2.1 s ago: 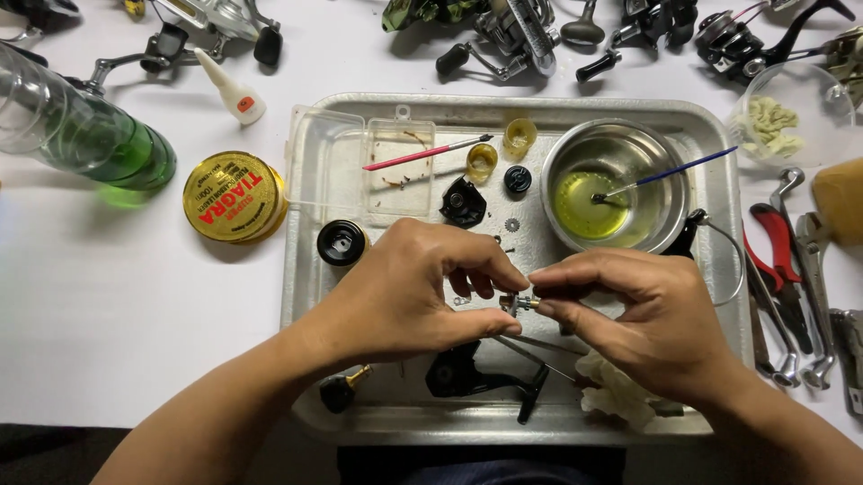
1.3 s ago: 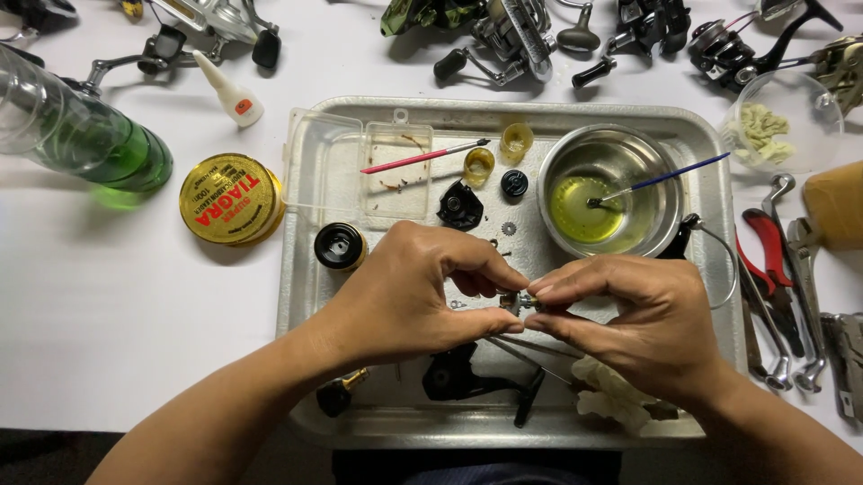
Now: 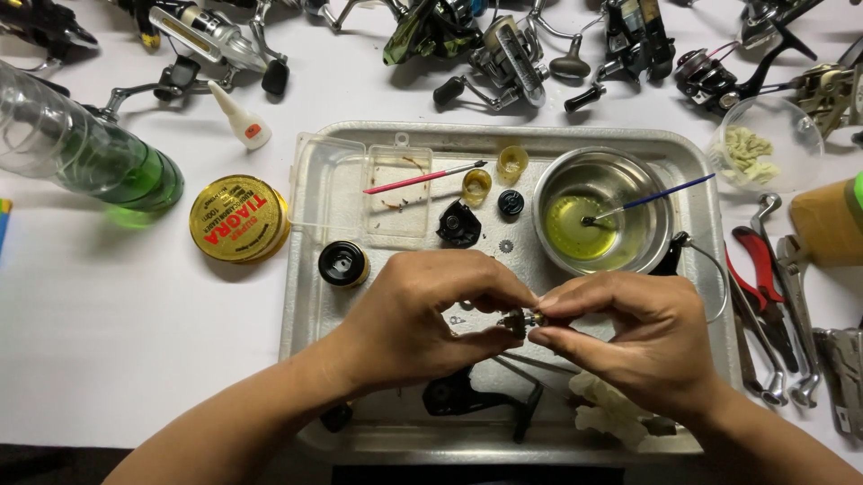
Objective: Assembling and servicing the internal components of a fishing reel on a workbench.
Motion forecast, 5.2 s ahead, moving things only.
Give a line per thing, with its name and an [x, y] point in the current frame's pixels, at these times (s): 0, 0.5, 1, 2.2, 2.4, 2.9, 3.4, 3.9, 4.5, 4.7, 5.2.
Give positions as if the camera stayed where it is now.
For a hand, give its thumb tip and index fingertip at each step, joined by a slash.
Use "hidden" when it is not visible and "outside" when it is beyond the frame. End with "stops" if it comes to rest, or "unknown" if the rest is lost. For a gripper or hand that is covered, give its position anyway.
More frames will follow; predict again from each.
silver drive gear with brass shaft: [518, 322] [525, 329] [525, 329] [506, 302] [495, 277] [489, 275] [513, 289] [535, 319] [533, 310] [537, 311] [505, 275]
small ball bearing: [534, 319] [541, 324] [540, 325] [558, 312] [557, 304] [564, 295] [550, 309] [550, 311] [550, 313] [551, 314] [536, 315]
left hand: [530, 332]/[532, 309] [531, 339]/[520, 325] [531, 334]/[522, 320] [519, 317]/[515, 290] [485, 287]/[519, 262] [496, 285]/[509, 271] [513, 300]/[518, 277] [529, 323]/[529, 306] [526, 313]/[506, 294] [528, 313]/[509, 299] [499, 274]/[480, 263]
right hand: [532, 341]/[544, 314] [536, 346]/[552, 328] [535, 339]/[549, 320] [548, 328]/[565, 307] [544, 320]/[562, 296] [551, 313]/[565, 290] [539, 326]/[552, 302] [532, 332]/[550, 313] [528, 335]/[546, 312] [531, 336]/[556, 318] [528, 327]/[542, 314]

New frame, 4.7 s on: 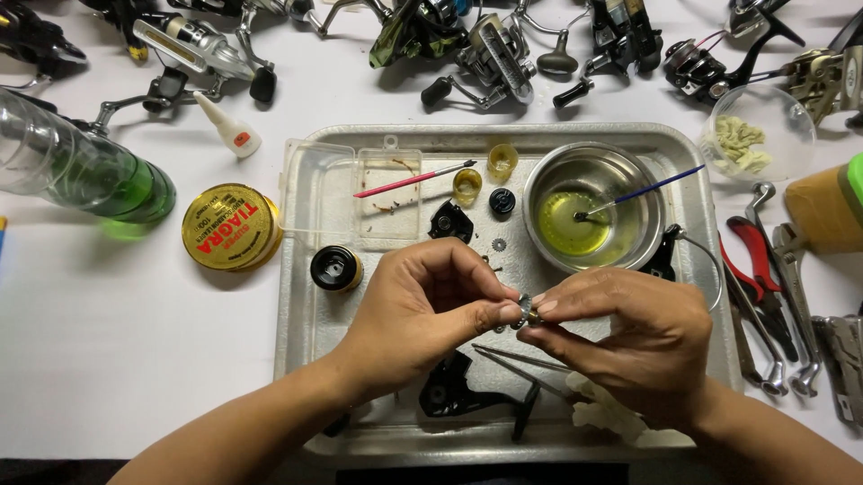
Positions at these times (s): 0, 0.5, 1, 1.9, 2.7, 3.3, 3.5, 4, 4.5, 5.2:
silver drive gear with brass shaft: [525, 311] [491, 276] [473, 259] [480, 274] [505, 302] [521, 327] [521, 332] [522, 329] [520, 326] [497, 308]
small ball bearing: [535, 314] [523, 315] hidden hidden [521, 340] stops
small ball bearing: [495, 326] [495, 326] [495, 326] hidden [542, 303] [536, 318] [537, 322] [532, 323] [529, 320] [557, 316]
left hand: [515, 313]/[496, 300] [486, 275]/[466, 265] [467, 250]/[454, 231] [493, 295]/[493, 240] [514, 321]/[511, 291] [523, 339]/[526, 317] [525, 342]/[529, 322] [521, 336]/[517, 313] [519, 338]/[511, 315] [507, 318]/[496, 300]
right hand: [520, 336]/[544, 317] [517, 327]/[530, 314] [513, 339]/[542, 349] [519, 338]/[538, 342] [540, 333]/[546, 295] [531, 344]/[543, 308] [533, 343]/[540, 312] [531, 348]/[544, 315] [532, 339]/[539, 314] [547, 337]/[566, 320]

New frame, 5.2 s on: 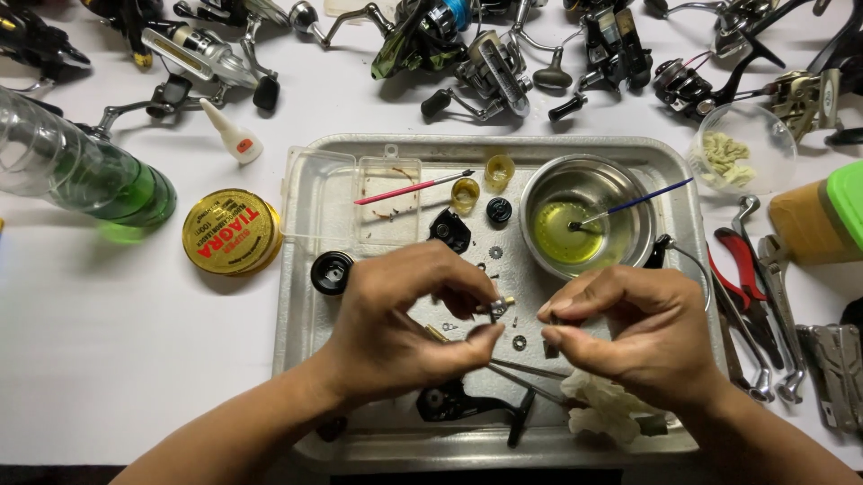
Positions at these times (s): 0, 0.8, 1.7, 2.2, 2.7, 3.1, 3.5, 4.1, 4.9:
silver drive gear with brass shaft: [496, 309] [460, 269] [453, 239] [471, 261] [498, 313] [510, 307] stops
small ball bearing: [553, 318] hidden hidden [494, 327] stops
left hand: [506, 319]/[496, 301] [461, 276]/[484, 263] [457, 253]/[458, 225] [472, 279]/[473, 249] [493, 330]/[511, 286] [503, 311]/[500, 282] [498, 312]/[505, 282] [508, 317]/[503, 292] [503, 316]/[497, 290]
right hand: [543, 339]/[562, 323] [534, 318]/[510, 306] [490, 347]/[489, 340] [527, 303]/[530, 292] [517, 325]/[504, 316] [528, 311]/[525, 302] [524, 320]/[527, 306] [527, 329]/[532, 289] [518, 324]/[529, 305]

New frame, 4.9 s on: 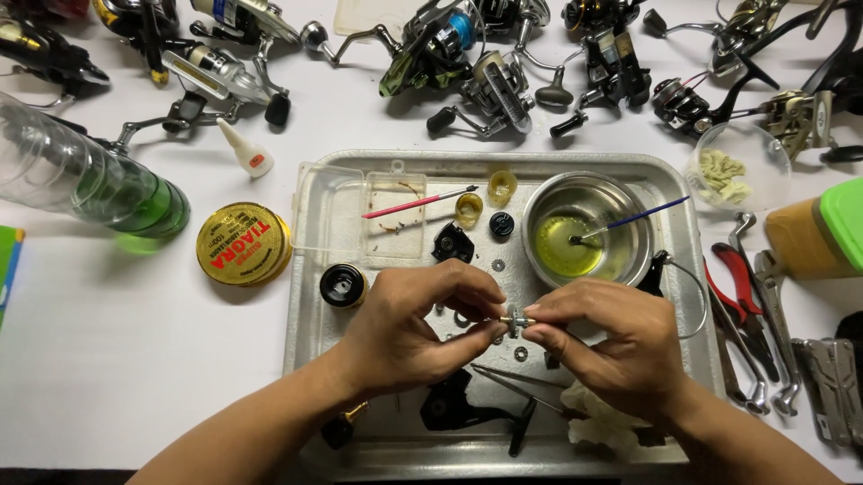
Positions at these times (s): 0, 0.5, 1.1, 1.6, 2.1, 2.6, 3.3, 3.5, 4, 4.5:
silver drive gear with brass shaft: [515, 322] [507, 320] [543, 301] [568, 301] [559, 303] [547, 302] [567, 295] [559, 296] [526, 318] [535, 306]
left hand: [505, 329]/[499, 304] [498, 325]/[499, 308] [466, 269]/[469, 255] [459, 261]/[462, 247] [460, 262]/[464, 249] [463, 267]/[463, 256] [417, 267]/[436, 246] [418, 265]/[435, 242] [452, 268]/[452, 225] [442, 273]/[441, 222]
right hand: [519, 336]/[529, 318] [522, 329]/[531, 312] [548, 311]/[563, 296] [573, 310]/[586, 295] [564, 315]/[583, 303] [554, 311]/[567, 299] [585, 298]/[590, 286] [573, 304]/[577, 290] [536, 328]/[536, 311] [540, 313]/[553, 298]

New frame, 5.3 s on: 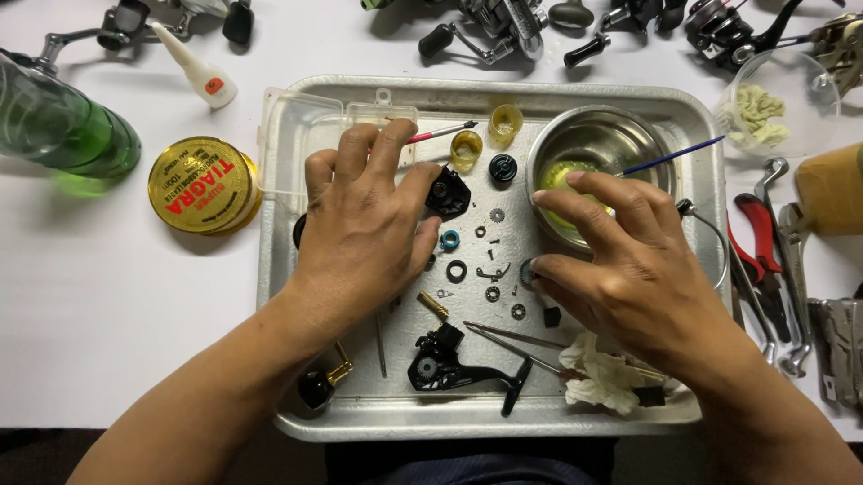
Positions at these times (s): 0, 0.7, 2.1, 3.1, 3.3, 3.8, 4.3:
pink-handled brush: [421, 137] [421, 137] [421, 137] [420, 137] [419, 138] [427, 148] [430, 156]
left hand: [432, 227]/[431, 175] [435, 227]/[433, 170] [431, 217]/[430, 158] [441, 224]/[430, 174] [437, 212]/[418, 180] [444, 217]/[456, 157] [444, 220]/[463, 158]
right hand: [537, 283]/[544, 271] [545, 284]/[555, 268] [607, 208]/[587, 218] [564, 236]/[571, 218] [563, 237]/[570, 220] stops

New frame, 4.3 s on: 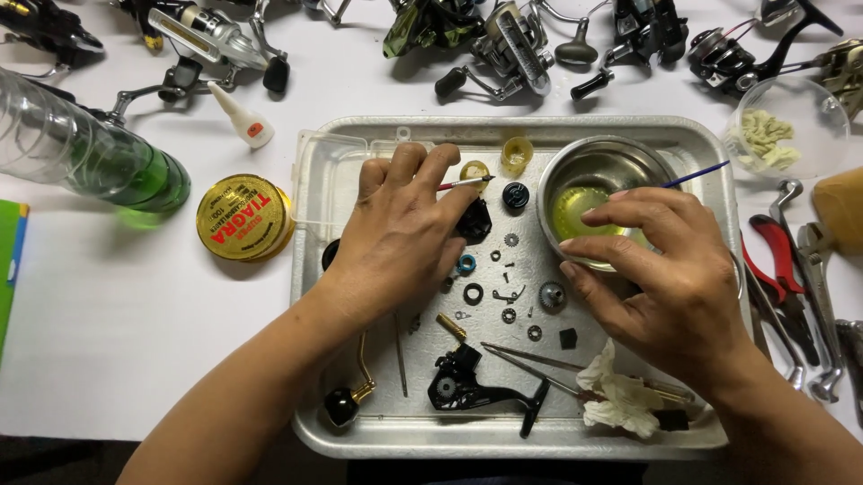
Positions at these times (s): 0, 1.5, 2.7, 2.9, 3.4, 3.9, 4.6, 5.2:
pink-handled brush: [442, 186] [432, 141] [411, 172] stops
black reel side cover: [472, 220] [472, 220] [488, 234] [496, 247] [530, 301] [526, 271] [507, 264] [509, 275]
thin metal screwdriver: [531, 373] [531, 373] [531, 373] [531, 373] [531, 373] [531, 373] [531, 372] [588, 381]
left hand: [456, 244]/[472, 187] [449, 237]/[452, 191] [478, 215]/[477, 227] [477, 211]/[478, 224] [514, 315]/[534, 265] [509, 283]/[535, 227] [484, 273]/[515, 226] [487, 283]/[520, 244]
right hand: [566, 261]/[571, 247] [569, 259]/[576, 248] [583, 264]/[587, 257] [585, 263]/[589, 257] [623, 295]/[635, 270] [698, 250]/[665, 263] [560, 391]/[584, 391] [596, 404]/[596, 394]

